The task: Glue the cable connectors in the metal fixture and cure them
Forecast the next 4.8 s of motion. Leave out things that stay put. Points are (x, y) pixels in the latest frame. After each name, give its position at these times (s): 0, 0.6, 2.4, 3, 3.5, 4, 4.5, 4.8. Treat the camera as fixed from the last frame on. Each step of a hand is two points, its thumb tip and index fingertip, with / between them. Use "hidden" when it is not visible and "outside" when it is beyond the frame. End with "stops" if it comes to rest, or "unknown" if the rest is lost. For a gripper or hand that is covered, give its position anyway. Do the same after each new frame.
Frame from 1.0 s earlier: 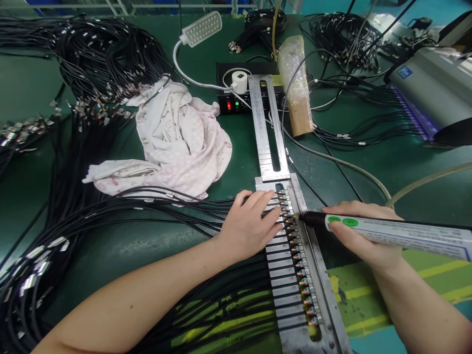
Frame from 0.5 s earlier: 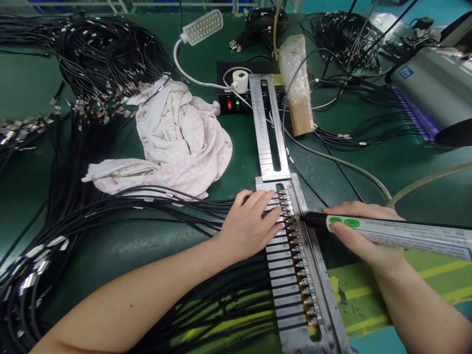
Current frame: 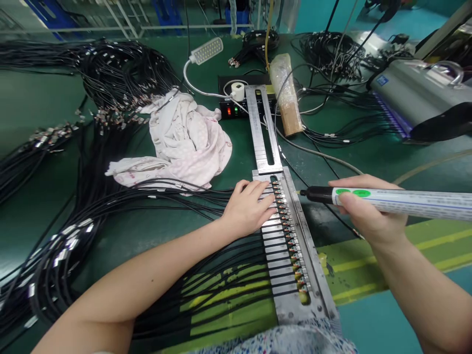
black glue dispenser pen with white label: (368, 207) (382, 215) hidden (374, 223) (372, 222) (373, 223) (383, 228) (377, 228)
left hand: (275, 208)/(273, 199) (273, 274)/(267, 236) (274, 260)/(267, 228) unknown

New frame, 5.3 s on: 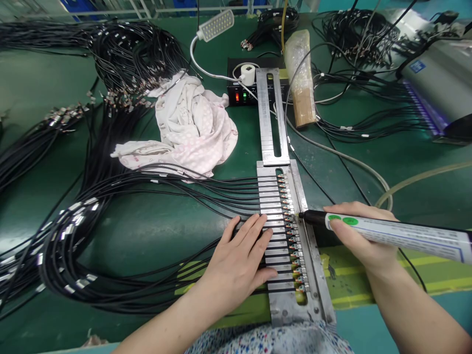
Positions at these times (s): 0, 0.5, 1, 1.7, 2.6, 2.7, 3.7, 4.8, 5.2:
black glue dispenser pen with white label: (389, 233) (390, 234) (389, 232) (398, 242) (392, 240) (391, 239) (436, 266) (401, 260) (402, 261)
right hand: (328, 219)/(325, 213) (329, 220)/(326, 214) (329, 219)/(327, 213) (332, 226)/(330, 218) (330, 226)/(327, 219) (330, 227)/(327, 220) (364, 241)/(358, 225) (335, 238)/(332, 229) (336, 240)/(333, 231)

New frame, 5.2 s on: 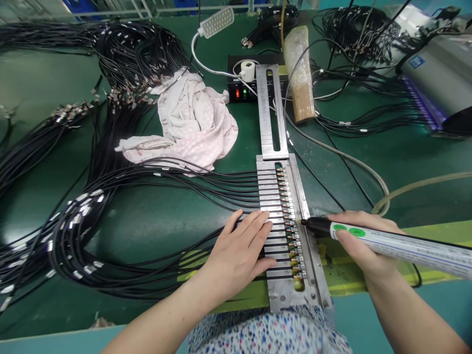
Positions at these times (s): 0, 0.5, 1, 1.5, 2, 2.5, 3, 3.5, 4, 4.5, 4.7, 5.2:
black glue dispenser pen with white label: (395, 245) (395, 245) (396, 244) (399, 249) (401, 253) (399, 253) (400, 254) (402, 254) (404, 255) (417, 264) (411, 262) (409, 260)

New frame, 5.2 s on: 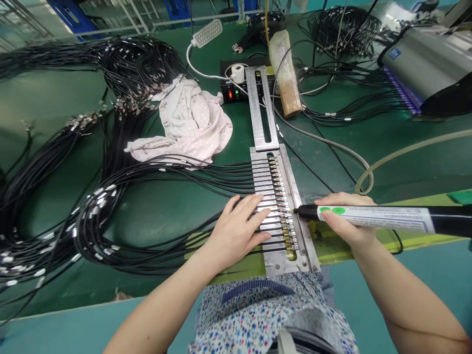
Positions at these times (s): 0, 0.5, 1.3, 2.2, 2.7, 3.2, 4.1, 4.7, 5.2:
black glue dispenser pen with white label: (375, 216) (375, 217) (382, 220) (378, 221) hidden hidden (385, 239) stops

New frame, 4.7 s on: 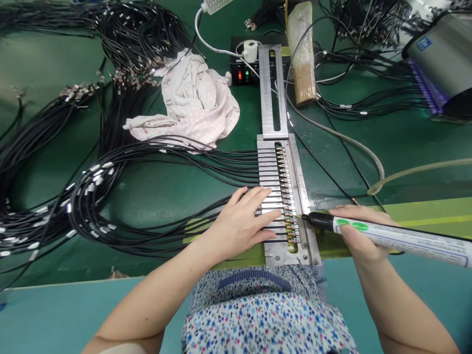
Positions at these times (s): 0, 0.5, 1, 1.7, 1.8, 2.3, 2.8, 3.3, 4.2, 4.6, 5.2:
black glue dispenser pen with white label: (398, 238) (398, 240) (398, 241) (399, 243) (399, 244) (399, 245) (401, 244) (414, 252) (407, 250) stops
left hand: (276, 233)/(279, 213) (276, 233)/(279, 213) (275, 238)/(278, 219) (275, 240)/(277, 222) (275, 239)/(277, 222) (275, 240)/(278, 223) (276, 240)/(278, 222) (277, 248)/(281, 228) stops

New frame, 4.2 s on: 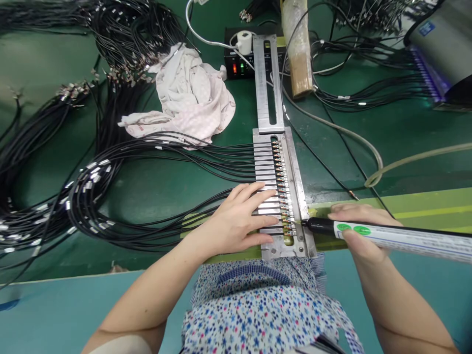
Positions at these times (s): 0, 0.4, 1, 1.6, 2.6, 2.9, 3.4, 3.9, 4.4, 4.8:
black glue dispenser pen with white label: (400, 239) (400, 239) (400, 238) (413, 241) (405, 241) (405, 241) (404, 241) (410, 245) (405, 244) (405, 245)
left hand: (274, 241)/(277, 223) (273, 241)/(277, 222) (273, 241)/(277, 223) (274, 245)/(280, 227) (275, 250)/(279, 231) (274, 250)/(279, 231) (274, 250)/(279, 231) (273, 252)/(278, 234) stops
right hand: (340, 229)/(333, 214) (341, 229)/(334, 217) (340, 228)/(333, 215) (351, 232)/(342, 216) (341, 234)/(333, 220) (340, 233)/(333, 220) (342, 235)/(334, 221) (347, 242)/(334, 227) (342, 240)/(330, 227) (342, 242)/(331, 231)

